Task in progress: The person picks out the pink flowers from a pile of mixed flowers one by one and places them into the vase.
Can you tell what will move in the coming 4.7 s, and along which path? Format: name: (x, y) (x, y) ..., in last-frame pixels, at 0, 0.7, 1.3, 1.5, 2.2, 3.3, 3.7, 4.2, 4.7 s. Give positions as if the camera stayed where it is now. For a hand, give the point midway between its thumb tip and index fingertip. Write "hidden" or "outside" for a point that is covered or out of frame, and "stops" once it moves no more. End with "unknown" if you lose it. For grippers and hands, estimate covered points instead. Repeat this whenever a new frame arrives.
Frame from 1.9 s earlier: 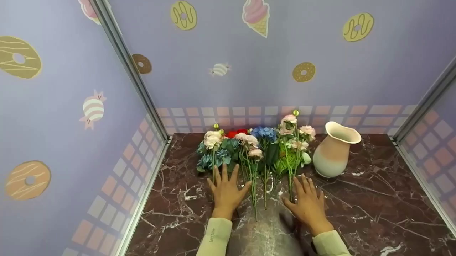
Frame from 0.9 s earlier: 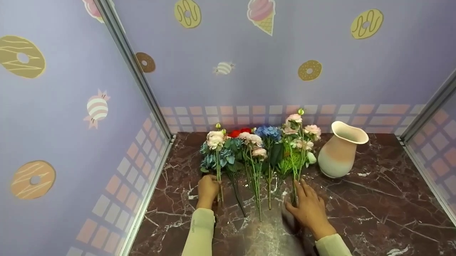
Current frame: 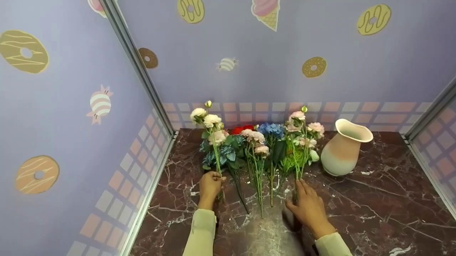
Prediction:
cream-peach rose stem: (211, 126) (254, 128) (267, 131) (266, 133) (254, 144) (274, 112) (303, 103) (331, 106) (347, 110)
left hand: (221, 174) (256, 189) (267, 196) (267, 191) (263, 164) (263, 181) (261, 182) (252, 180) (212, 163)
right hand: (289, 187) (269, 168) (264, 165) (265, 167) (264, 174) (310, 119) (325, 118) (339, 138) (298, 180)

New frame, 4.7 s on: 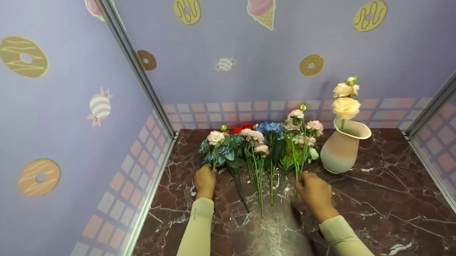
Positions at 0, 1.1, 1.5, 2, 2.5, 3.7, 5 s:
pink rose stem: (215, 142) (221, 144) (246, 142) (257, 147) (258, 150) (277, 137) (333, 114)
left hand: (212, 163) (239, 167) (255, 170) (259, 172) (260, 172) (260, 174) (259, 179)
right hand: (297, 178) (261, 181) (258, 175) (264, 182) (267, 186) (287, 154) (338, 125)

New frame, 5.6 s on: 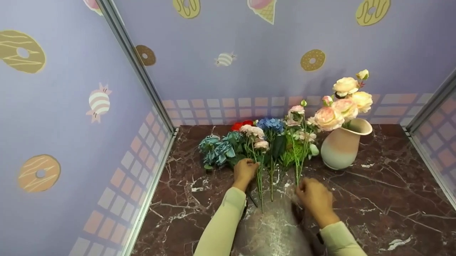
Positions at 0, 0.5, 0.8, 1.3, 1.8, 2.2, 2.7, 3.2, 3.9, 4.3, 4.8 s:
pink rose stem: (253, 132) (248, 135) (244, 137) (251, 144) (256, 150) (252, 153) (257, 150) (280, 128) (341, 111) (352, 106) (352, 106)
left hand: (254, 158) (254, 160) (255, 164) (266, 174) (263, 167) (265, 169) (264, 166) (259, 169) (257, 172) (256, 167) (261, 166)
right hand: (297, 186) (285, 195) (280, 186) (268, 166) (267, 174) (267, 179) (272, 176) (316, 125) (342, 131) (310, 175) (296, 193)

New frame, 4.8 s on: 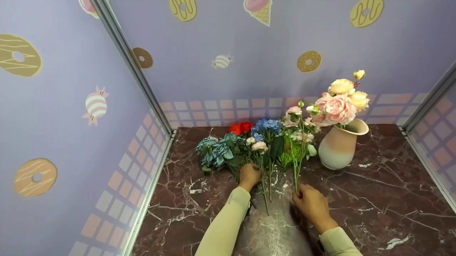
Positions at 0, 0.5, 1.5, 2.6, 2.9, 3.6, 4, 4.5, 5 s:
peach-pink rose stem: (259, 147) (255, 147) (273, 151) (335, 122) (336, 108) (349, 113) stops
left hand: (260, 167) (263, 172) (271, 176) (267, 178) (265, 180) (271, 181) (268, 185) (282, 177) (286, 162)
right hand: (294, 194) (276, 185) (270, 187) (339, 126) (341, 124) (309, 162) (297, 166) (294, 165) (290, 173)

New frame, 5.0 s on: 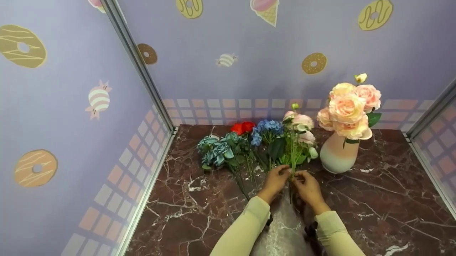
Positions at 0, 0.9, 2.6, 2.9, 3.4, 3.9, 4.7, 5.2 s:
pink rose stem: (298, 127) (284, 148) hidden (312, 134) (323, 128) (332, 122) (337, 124) (337, 124)
left hand: (287, 164) (283, 165) (278, 175) (278, 175) (278, 176) (277, 177) (291, 159) (296, 167)

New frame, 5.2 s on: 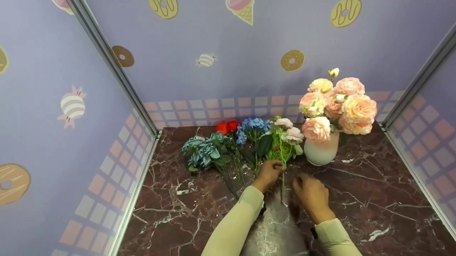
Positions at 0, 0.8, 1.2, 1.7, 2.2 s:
pale pink rose stem: (290, 133) (263, 147) (255, 156) (260, 160) (290, 158)
left hand: (282, 162) (276, 186) (269, 173) (272, 173) (276, 181)
right hand: (293, 175) (269, 171) (273, 171) (285, 167) (318, 146)

